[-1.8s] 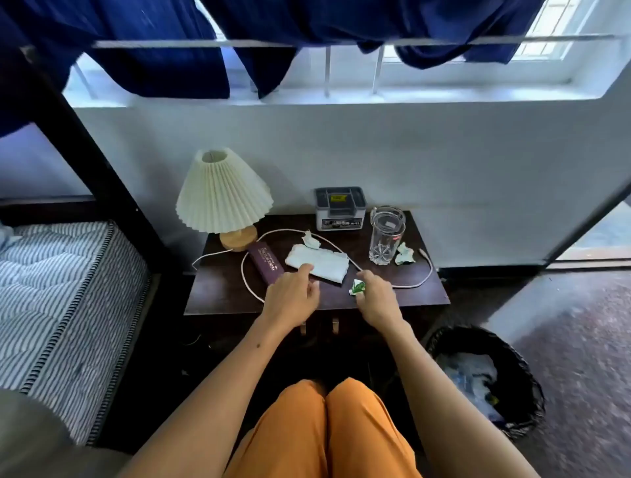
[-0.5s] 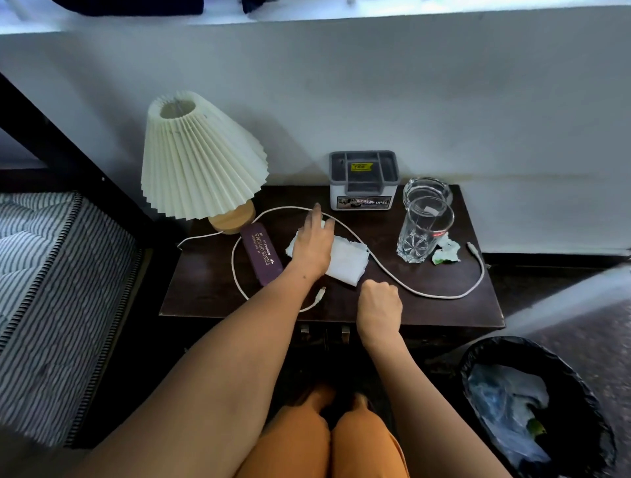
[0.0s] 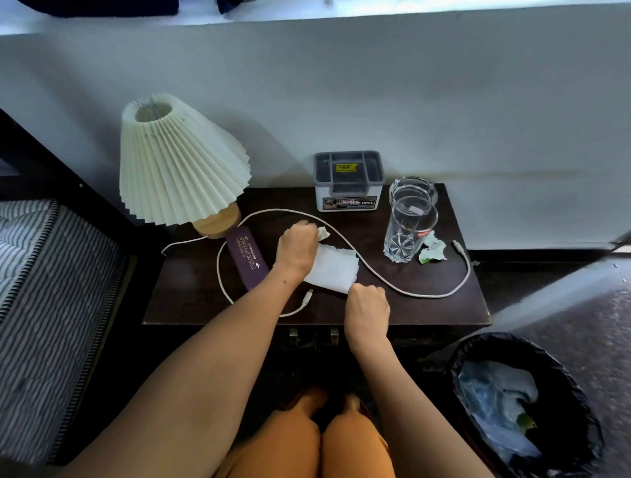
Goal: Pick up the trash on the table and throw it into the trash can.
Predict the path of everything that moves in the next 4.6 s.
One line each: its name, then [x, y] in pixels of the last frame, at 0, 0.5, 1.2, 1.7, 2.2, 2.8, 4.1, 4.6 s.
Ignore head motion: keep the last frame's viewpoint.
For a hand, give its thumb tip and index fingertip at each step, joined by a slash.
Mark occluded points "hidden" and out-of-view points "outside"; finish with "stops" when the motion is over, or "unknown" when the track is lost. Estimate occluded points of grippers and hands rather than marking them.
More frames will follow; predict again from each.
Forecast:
green and white crumpled wrapper: hidden [368, 319] [520, 410] [540, 430] [532, 430] hidden hidden hidden
small white crumpled paper scrap: [322, 234] [323, 267] [492, 390] [523, 409] hidden hidden hidden hidden
left hand: [308, 233]/[309, 236] [323, 272]/[328, 268] [496, 392]/[491, 382] [507, 413]/[521, 424] [515, 413]/[508, 388] [467, 362]/[465, 340] [382, 314]/[385, 292] [399, 276]/[403, 264]
right hand: [365, 298]/[357, 294] [371, 317]/[366, 310] [531, 419]/[523, 406] [559, 444]/[547, 430] [550, 439]/[559, 415] [532, 413]/[545, 388] [433, 321]/[445, 296] [427, 278]/[437, 250]

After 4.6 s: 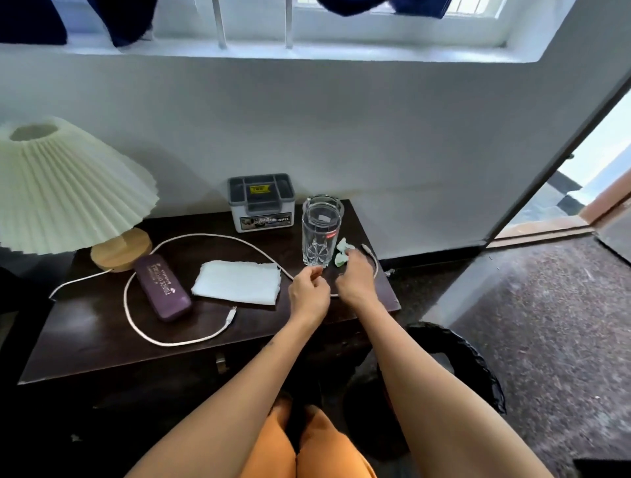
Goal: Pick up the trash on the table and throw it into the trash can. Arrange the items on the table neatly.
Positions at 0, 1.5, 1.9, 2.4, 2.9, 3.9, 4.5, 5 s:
white and green crumpled paper: [343, 252] [382, 341] [424, 354] [449, 369] hidden hidden hidden hidden
left hand: [317, 278]/[320, 268] [375, 357]/[374, 347] [410, 371]/[427, 369] [424, 379]/[436, 376] [396, 359]/[406, 353] [132, 349]/[142, 342] [142, 307]/[147, 305] [144, 306]/[160, 297]
right hand: [342, 276]/[347, 252] [377, 363]/[396, 353] [428, 368]/[423, 365] [467, 392]/[459, 382] [426, 375]/[430, 362] [257, 311]/[265, 289] [236, 282]/[241, 268] [173, 302]/[186, 279]

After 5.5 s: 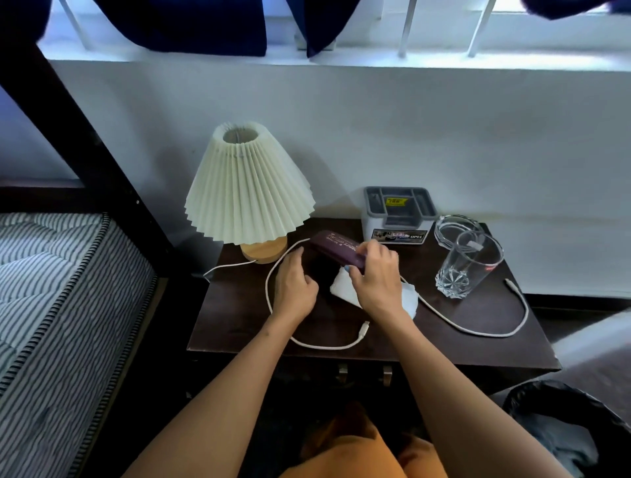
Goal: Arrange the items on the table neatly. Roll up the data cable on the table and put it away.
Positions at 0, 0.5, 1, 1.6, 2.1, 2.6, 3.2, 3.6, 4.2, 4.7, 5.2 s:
purple glasses case: [340, 248] [323, 221] [322, 221] [323, 227] stops
white data cable: [418, 296] [418, 296] [418, 296] [418, 296] [369, 244] [410, 185] [507, 239] hidden hidden hidden hidden
left hand: [303, 277]/[299, 245] [307, 297]/[311, 268] [306, 296]/[314, 271] [305, 298]/[313, 274] [300, 314]/[259, 308] [317, 290]/[314, 294] [442, 151]/[464, 136] unknown
right hand: [349, 265]/[360, 251] [338, 241]/[333, 213] [348, 242]/[325, 211] [393, 264]/[383, 255] [399, 273]/[400, 270] [477, 212]/[483, 208] [510, 322]/[537, 226] outside outside [454, 204]/[427, 231] unknown

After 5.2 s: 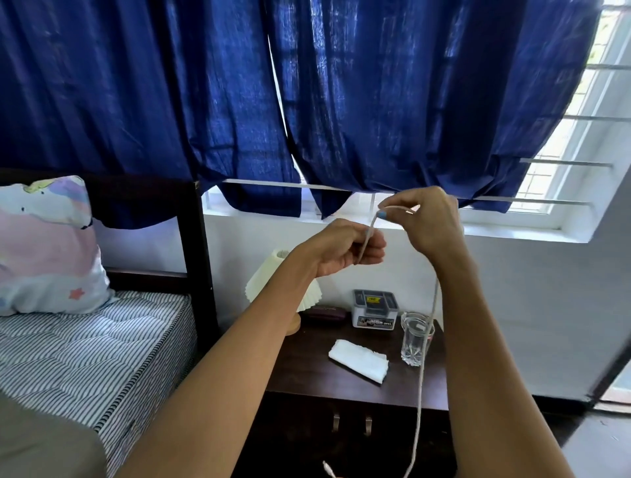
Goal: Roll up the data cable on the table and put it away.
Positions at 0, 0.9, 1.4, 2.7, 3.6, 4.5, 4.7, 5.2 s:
white data cable: [399, 209] [354, 263] [363, 237] [337, 260] [359, 259] [357, 264] [338, 287] [364, 278]
left hand: [371, 235]/[386, 241] [348, 224]/[359, 223] [354, 237]/[365, 244] [326, 226]/[336, 228] [358, 247]/[364, 251] [360, 242]/[370, 247] [336, 255]/[348, 258] [362, 264]/[384, 275]
right hand: [379, 208]/[378, 207] [355, 273]/[357, 282] [369, 230]/[363, 227] [362, 273]/[359, 267] [382, 243]/[370, 241] [357, 290]/[351, 280] [346, 317]/[339, 319] [372, 261]/[373, 251]

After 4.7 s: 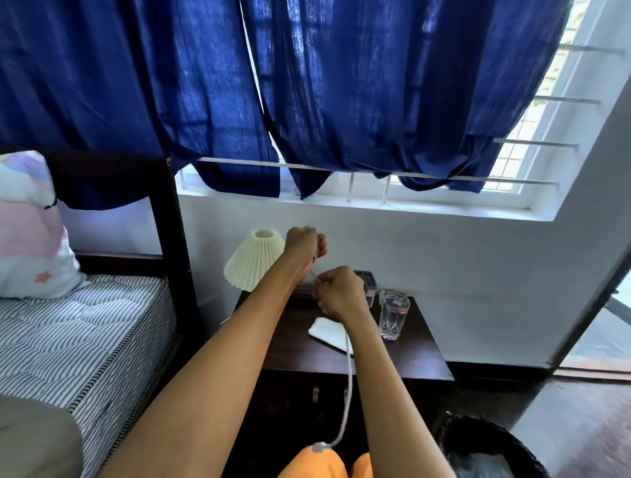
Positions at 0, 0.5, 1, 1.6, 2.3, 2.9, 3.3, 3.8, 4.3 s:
white data cable: [314, 261] [340, 251] [347, 243] [316, 245] [330, 267] [325, 268] [320, 275] [318, 281] [314, 285]
left hand: [312, 230]/[323, 232] [335, 236]/[358, 247] [348, 227]/[369, 231] [320, 228]/[324, 226] [331, 237]/[338, 262] [317, 241]/[321, 255] [315, 246]/[316, 262] [318, 241]/[310, 268] [305, 253]/[309, 268]
right hand: [321, 289]/[315, 291] [345, 233]/[346, 222] [354, 255]/[349, 247] [349, 268]/[339, 260] [343, 242]/[337, 232] [342, 260]/[334, 250] [332, 272]/[329, 260] [332, 272]/[328, 255] [334, 279]/[331, 262]

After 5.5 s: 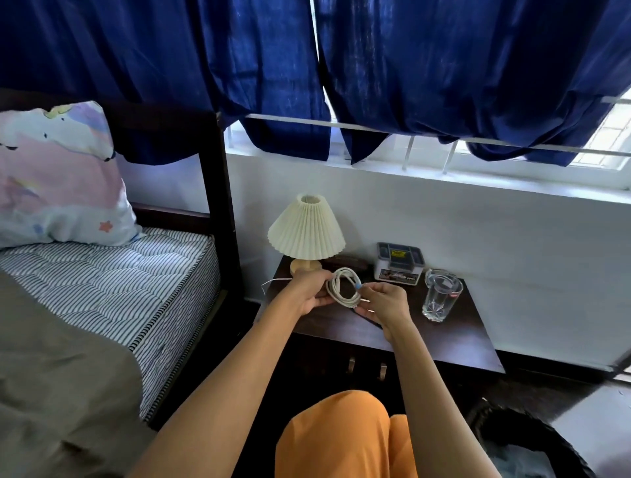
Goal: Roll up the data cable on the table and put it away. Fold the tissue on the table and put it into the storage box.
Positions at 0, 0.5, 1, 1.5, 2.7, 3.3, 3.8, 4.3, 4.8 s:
white data cable: [344, 287] [319, 306] [307, 290] stops
white tissue: [378, 312] [378, 312] [378, 312] [378, 312] [378, 312] [378, 312] [381, 309] [367, 299] [381, 294]
left hand: [334, 279]/[334, 274] [310, 303]/[308, 301] [298, 295]/[297, 289] [296, 297]/[294, 288] [356, 319]/[341, 310] [362, 309]/[349, 303] [367, 307]/[346, 300] [366, 301]/[359, 296] [382, 303]/[367, 296]
right hand: [356, 287]/[357, 290] [333, 307]/[331, 307] [316, 296]/[315, 287] [315, 303]/[314, 287] [391, 339]/[393, 324] [397, 328]/[405, 326] [387, 317]/[410, 322] [384, 303]/[393, 319] [391, 297]/[391, 296]

